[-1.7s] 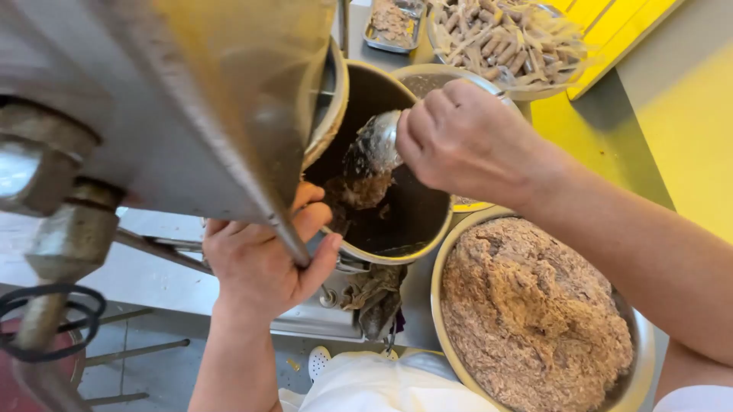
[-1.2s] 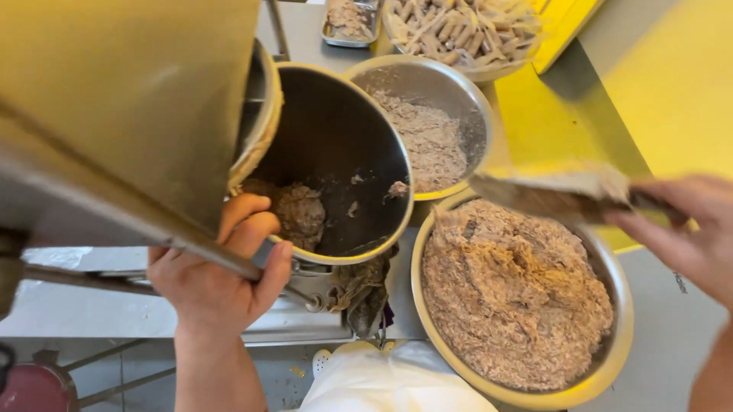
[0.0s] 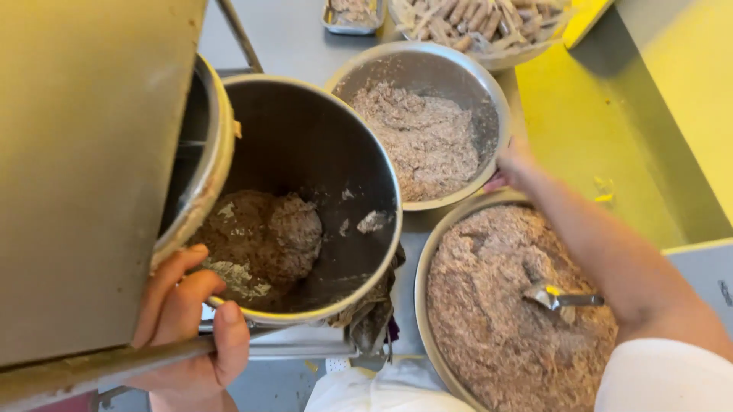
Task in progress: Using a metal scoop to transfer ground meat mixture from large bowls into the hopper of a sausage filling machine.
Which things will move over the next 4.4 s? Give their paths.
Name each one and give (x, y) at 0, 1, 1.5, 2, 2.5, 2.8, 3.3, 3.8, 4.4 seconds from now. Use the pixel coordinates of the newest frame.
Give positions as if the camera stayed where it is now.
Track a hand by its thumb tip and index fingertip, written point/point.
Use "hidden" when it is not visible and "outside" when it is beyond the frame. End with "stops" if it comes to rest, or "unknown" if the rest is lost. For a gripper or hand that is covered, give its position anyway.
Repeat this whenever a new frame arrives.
metal scoop: (554, 298) (554, 298) (554, 298) (554, 298) (459, 238) (491, 229) (523, 221) (482, 222) (536, 134)
large steel bowl of brown ground meat: (529, 307) (529, 307) (486, 276) (437, 254) (444, 245) stops
steel bowl of pale ground meat: (417, 126) (356, 109) stops
left hand: (222, 301)/(221, 287) (212, 290)/(219, 271) (196, 302)/(211, 281) (189, 308)/(208, 291) (198, 297)/(214, 277) (203, 297)/(215, 278) (209, 294)/(221, 272) (194, 277)/(219, 269) (207, 289)/(224, 271)
right hand: (494, 151)/(495, 151) (711, 350)/(694, 348) (612, 325)/(602, 335) (535, 249)/(557, 227) (494, 242)/(491, 260) (536, 234)/(535, 242) (528, 229)/(557, 241) (478, 220)/(482, 232) (570, 143)/(580, 143)

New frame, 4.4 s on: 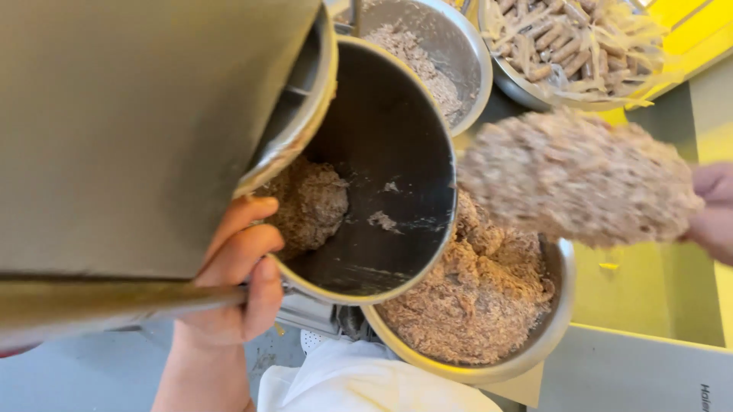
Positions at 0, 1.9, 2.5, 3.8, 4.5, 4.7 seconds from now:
metal scoop: (596, 189) (502, 260) (549, 240) (544, 185) (507, 241) (506, 240)
left hand: (267, 261)/(279, 243) (248, 263)/(260, 247) (256, 262)/(272, 245) (265, 254)/(276, 232) (251, 248)/(265, 241) (249, 258)/(260, 244)
right hand: (635, 213)/(645, 216) (484, 263)/(510, 282) (579, 249)/(572, 262) (548, 198)/(575, 207) (502, 253)/(506, 262) (506, 256)/(519, 273)

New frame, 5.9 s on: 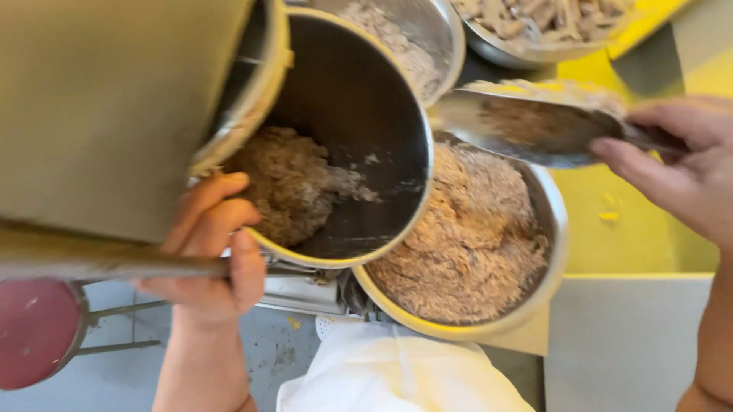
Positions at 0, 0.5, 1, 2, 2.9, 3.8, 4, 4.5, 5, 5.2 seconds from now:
metal scoop: (544, 128) (523, 274) (472, 268) (383, 114) (528, 181) (439, 196) (442, 204) (538, 231) (347, 116) (317, 119)
left hand: (240, 229)/(255, 214) (232, 226)/(249, 218) (234, 227)/(254, 218) (230, 226)/(256, 207) (240, 223)/(253, 207) (239, 227)/(250, 211) (240, 228)/(250, 213) (232, 227)/(249, 209) (224, 233)/(252, 213) (221, 235)/(253, 215)
right hand: (583, 150)/(603, 135) (540, 274)/(557, 283) (471, 268)/(484, 289) (411, 122)/(421, 119) (556, 188)/(566, 182) (445, 202)/(451, 211) (454, 205)/(461, 216) (562, 226)/(552, 235) (400, 98)/(414, 91) (358, 88)/(370, 92)

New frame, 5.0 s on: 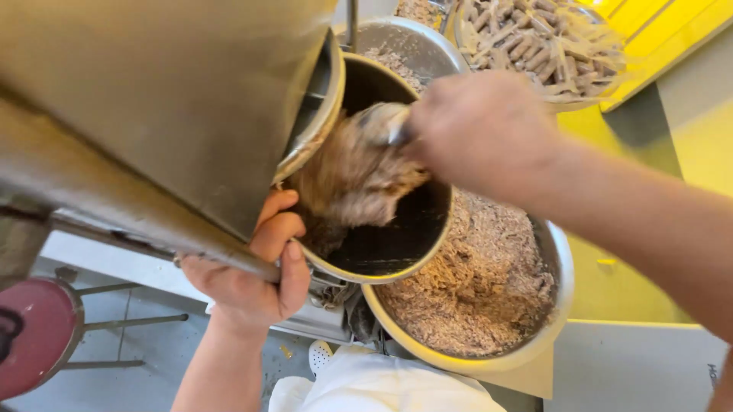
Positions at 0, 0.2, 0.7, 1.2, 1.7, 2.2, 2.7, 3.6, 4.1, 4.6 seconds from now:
metal scoop: (384, 143) (362, 144) (552, 257) (491, 270) (473, 246) (590, 178) (351, 119) (510, 224) (479, 253) (499, 243)
left hand: (289, 237)/(305, 223) (287, 238)/(305, 225) (296, 233)/(298, 221) (285, 231)/(297, 226) (290, 225)/(299, 221) (295, 226)/(309, 215) (289, 225)/(304, 215) (290, 218)/(299, 219) (289, 224)/(295, 221) (291, 227)/(296, 214)
right hand: (434, 130)/(446, 125) (402, 119)/(413, 123) (594, 263)/(604, 271) (491, 272)/(500, 285) (472, 250)/(463, 250) (627, 190)/(613, 187) (379, 117)/(379, 103) (524, 235)/(532, 246) (483, 257)/(488, 271) (521, 252)/(531, 267)

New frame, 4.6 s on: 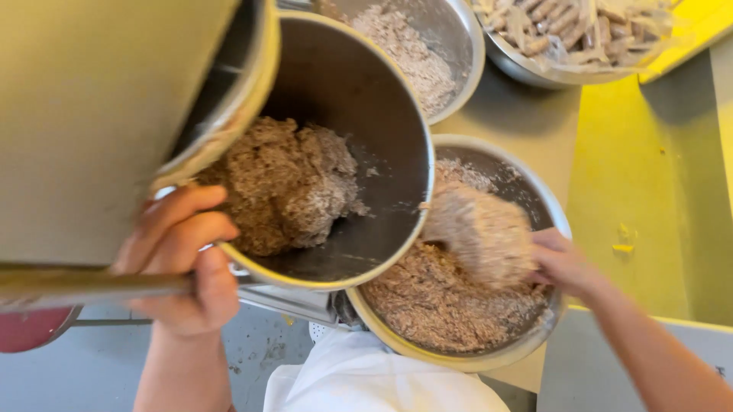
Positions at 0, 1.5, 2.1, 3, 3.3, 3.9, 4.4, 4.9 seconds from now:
metal scoop: (493, 240) (509, 190) (475, 210) (461, 218) (554, 192) (565, 160) (580, 118) (466, 188)
left hand: (204, 251)/(229, 226) (208, 250)/(237, 226) (208, 247)/(234, 228) (213, 247)/(237, 225) (205, 252)/(234, 228) (188, 265)/(228, 237) (215, 255)/(245, 227) (213, 254)/(241, 230)
right hand: (515, 252)/(525, 269) (536, 199)/(554, 208) (478, 213)/(490, 222) (471, 227)/(467, 233) (601, 198)/(587, 197) (296, 145)/(309, 153) (615, 174)/(629, 142) (483, 191)/(496, 197)

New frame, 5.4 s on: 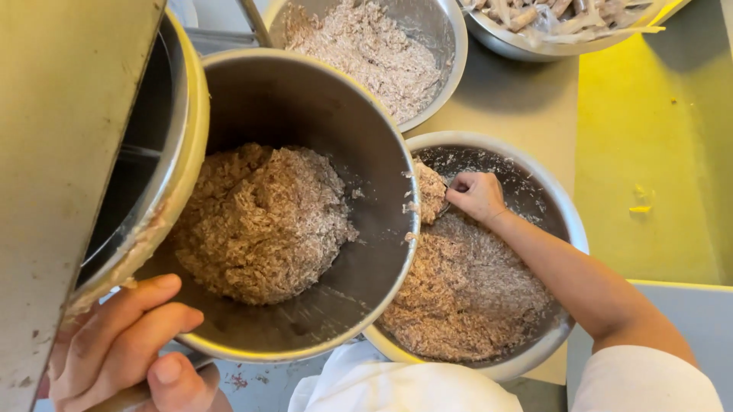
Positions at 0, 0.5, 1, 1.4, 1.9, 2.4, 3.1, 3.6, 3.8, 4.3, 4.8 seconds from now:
metal scoop: (441, 197) (440, 211) (580, 136) (513, 133) (335, 125) (545, 240) (470, 258) (445, 232) (447, 231) (497, 203) (399, 174)
left hand: (150, 346)/(195, 312) (162, 356)/(197, 309) (143, 367)/(193, 311) (118, 386)/(177, 319) (131, 377)/(190, 315) (148, 365)/(188, 308) (157, 364)/(195, 312) (155, 355)/(202, 313) (160, 352)/(202, 312) (149, 361)/(193, 308) (113, 389)/(178, 323)
right hand: (450, 191)/(449, 196) (443, 211)/(438, 216) (639, 151)/(634, 157) (264, 162)/(282, 169) (414, 119)/(434, 96) (667, 264)/(650, 233) (478, 263)/(490, 272) (441, 230)/(445, 241) (443, 227)/(447, 239) (532, 220)/(527, 227) (455, 196)/(450, 157)

